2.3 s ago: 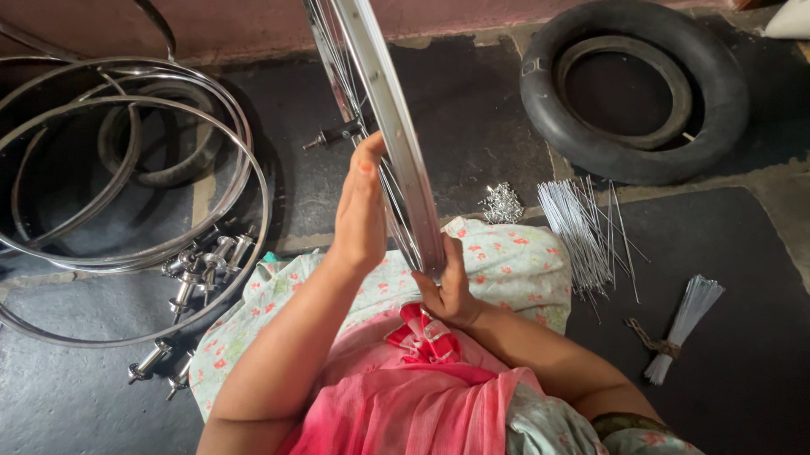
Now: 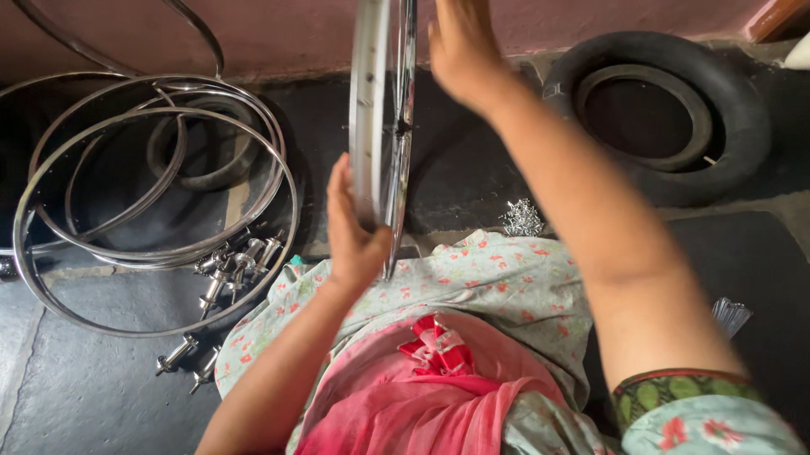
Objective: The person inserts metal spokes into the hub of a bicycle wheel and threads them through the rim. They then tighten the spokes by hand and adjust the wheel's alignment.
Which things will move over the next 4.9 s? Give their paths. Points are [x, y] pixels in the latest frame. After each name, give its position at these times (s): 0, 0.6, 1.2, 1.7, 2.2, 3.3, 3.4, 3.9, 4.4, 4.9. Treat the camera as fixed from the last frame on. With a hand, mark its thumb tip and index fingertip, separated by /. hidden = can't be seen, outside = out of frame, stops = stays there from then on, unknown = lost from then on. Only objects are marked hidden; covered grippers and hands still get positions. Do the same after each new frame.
spoked silver bicycle wheel: [390, 124] [325, 140] [415, 139] [407, 163] [406, 168] [404, 168] [401, 168] [402, 172] [399, 175] [401, 156]
left hand: [378, 226]/[343, 162] [336, 229]/[259, 173] [363, 252]/[331, 231] [356, 269]/[351, 270] [290, 225]/[299, 230] [289, 233]/[300, 242] [289, 235]/[300, 244] [288, 236]/[300, 246] [293, 256]/[292, 255] [294, 255]/[302, 255]
right hand: [444, 47]/outside [398, 226]/[392, 239] [517, 195]/[531, 188] [516, 201]/[536, 188] [527, 194]/[539, 184] [530, 194]/[546, 169] [530, 195]/[544, 168] [527, 198]/[548, 179] [526, 196]/[535, 189] [537, 182]/[536, 185]

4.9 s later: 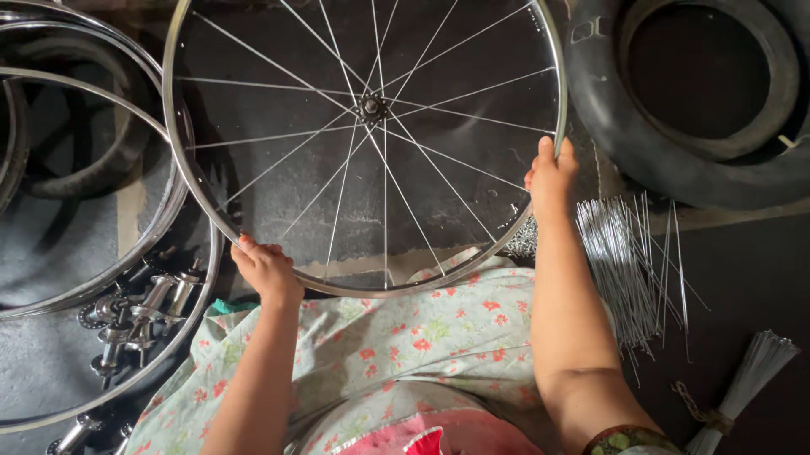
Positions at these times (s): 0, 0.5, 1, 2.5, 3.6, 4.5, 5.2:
spoked silver bicycle wheel: [371, 109] [368, 121] [366, 116] [359, 123] [385, 124] [380, 130] [376, 130]
left hand: [244, 240]/[255, 238] [248, 229]/[255, 232] [243, 206]/[208, 207] [369, 193]/[312, 160] [353, 187]/[327, 111] [370, 210]/[322, 126] [351, 178]/[320, 118]
right hand: [543, 142]/[540, 145] [519, 154]/[521, 156] [517, 155]/[545, 134] [391, 116]/[403, 57] [404, 134]/[443, 104] [402, 114]/[413, 67] [396, 119]/[425, 79]

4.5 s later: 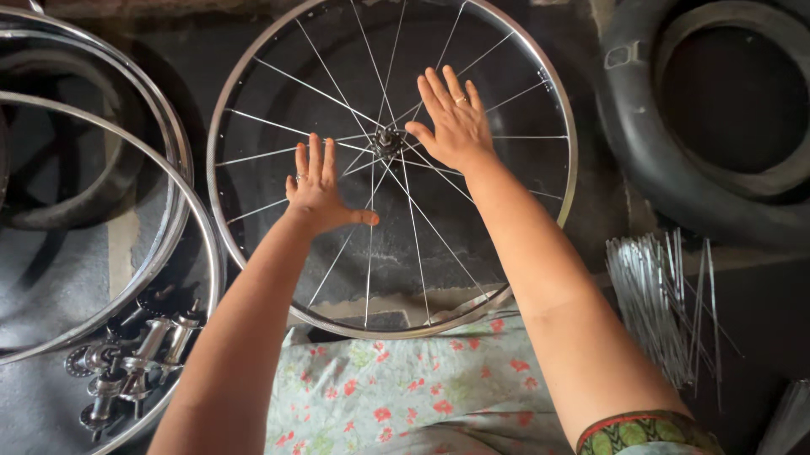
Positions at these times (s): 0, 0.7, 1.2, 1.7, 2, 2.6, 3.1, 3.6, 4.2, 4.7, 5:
spoked silver bicycle wheel: [389, 144] [383, 143] [378, 145] [388, 146] [391, 135] [395, 140] [395, 147] [391, 135] [372, 143] [385, 139] [386, 146]
left hand: [377, 228]/[327, 138] [357, 192]/[324, 128] [400, 207]/[348, 134] [401, 216]/[357, 129] [388, 184]/[368, 111] [419, 212]/[369, 125] [406, 227]/[377, 130] [410, 204]/[367, 119] [384, 217]/[352, 130] [392, 209]/[367, 124] [380, 192]/[368, 124]
right hand: [411, 127]/[425, 78] [405, 132]/[437, 91] [414, 137]/[444, 81] [411, 144]/[436, 98] [414, 135]/[451, 104] [408, 128]/[440, 92] [413, 148]/[437, 104] [402, 145]/[443, 123] [378, 146]/[404, 93] [393, 140]/[423, 84] [494, 174]/[539, 144]

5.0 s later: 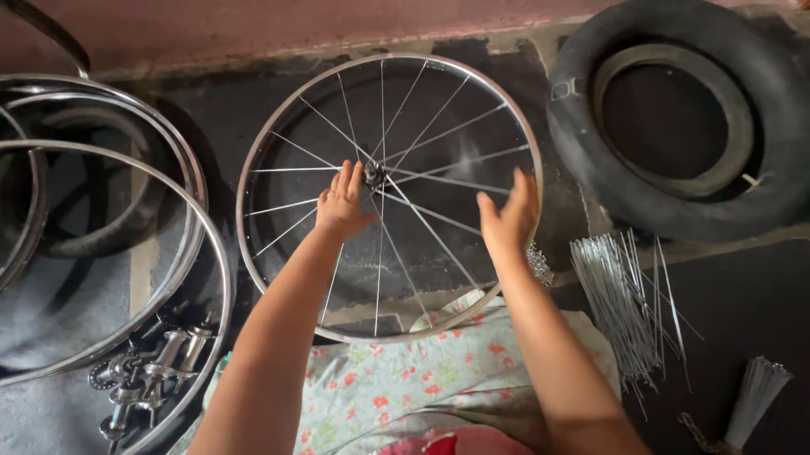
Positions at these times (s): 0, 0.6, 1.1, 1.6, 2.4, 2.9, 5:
spoked silver bicycle wheel: [376, 178] [365, 190] [382, 156] [355, 165] [328, 182] [331, 184] hidden
left hand: [373, 220]/[359, 160] [360, 180]/[348, 165] [342, 146]/[350, 126] [312, 154]/[332, 130] outside [117, 63]/[119, 30] unknown
right hand: [474, 197]/[510, 168] [489, 238]/[493, 240] [520, 290]/[546, 272] [389, 347]/[423, 318] [243, 363]/[266, 295] [505, 262]/[500, 237] [599, 270]/[604, 271]

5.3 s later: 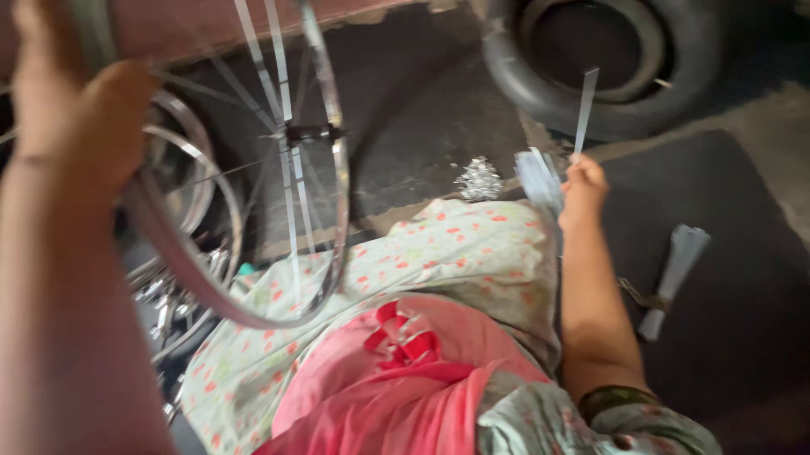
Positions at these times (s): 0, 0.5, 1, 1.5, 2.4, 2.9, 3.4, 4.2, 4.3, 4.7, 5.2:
single metal spoke: [581, 133] [419, 108] [320, 132] [300, 142] [212, 168] [194, 178] [239, 165] [241, 160] [239, 162] [228, 160] [237, 160]
left hand: [133, 77]/outside [127, 86]/outside [170, 85]/outside [221, 141]/[231, 154] [76, 201]/[82, 192] [116, 187]/[125, 171] [156, 166]/[162, 161] [167, 152]/[182, 142] [164, 152]/[178, 140] stops
right hand: [568, 162]/[568, 156] [408, 121]/[405, 119] [344, 132]/[335, 127] [327, 142]/[320, 141] [329, 153]/[319, 134] [331, 156]/[321, 135] [328, 157]/[321, 120] [331, 163]/[334, 137] stops

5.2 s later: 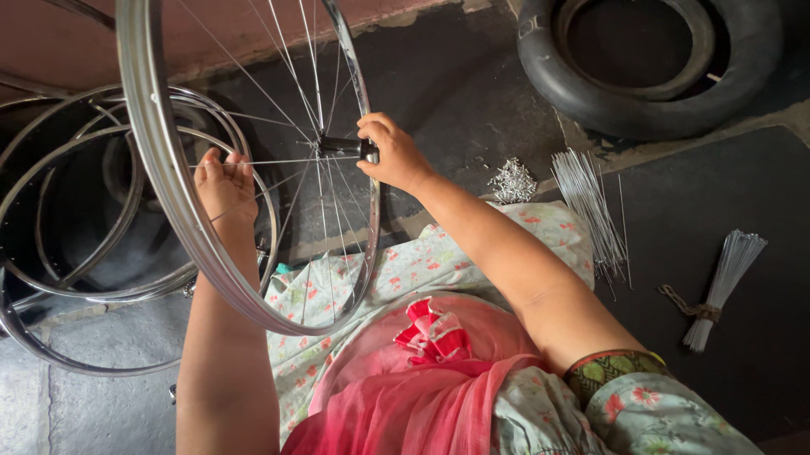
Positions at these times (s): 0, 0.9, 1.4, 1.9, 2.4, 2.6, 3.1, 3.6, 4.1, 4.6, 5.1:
single metal spoke: [272, 162] [272, 165] [268, 166] [310, 159] [322, 151] [358, 142] [408, 137] [414, 136] [418, 138] [587, 169] hidden
left hand: [202, 156]/[214, 147] [206, 158]/[220, 149] [208, 161]/[218, 151] [292, 178]/[296, 176] [274, 246]/[181, 196] [263, 242]/[186, 199] [265, 245]/[186, 204] [266, 244]/[185, 204] [262, 245]/[179, 207] [251, 256]/[161, 219] [229, 263]/[133, 225]
right hand: [360, 164]/[364, 137] [359, 165]/[364, 138] [356, 167]/[359, 139] [361, 164]/[361, 137] [387, 146]/[384, 132] [429, 136]/[428, 133] [484, 131]/[485, 124] [486, 131]/[489, 124] [491, 138]/[493, 130] [580, 164]/[589, 155] [583, 225]/[598, 220]

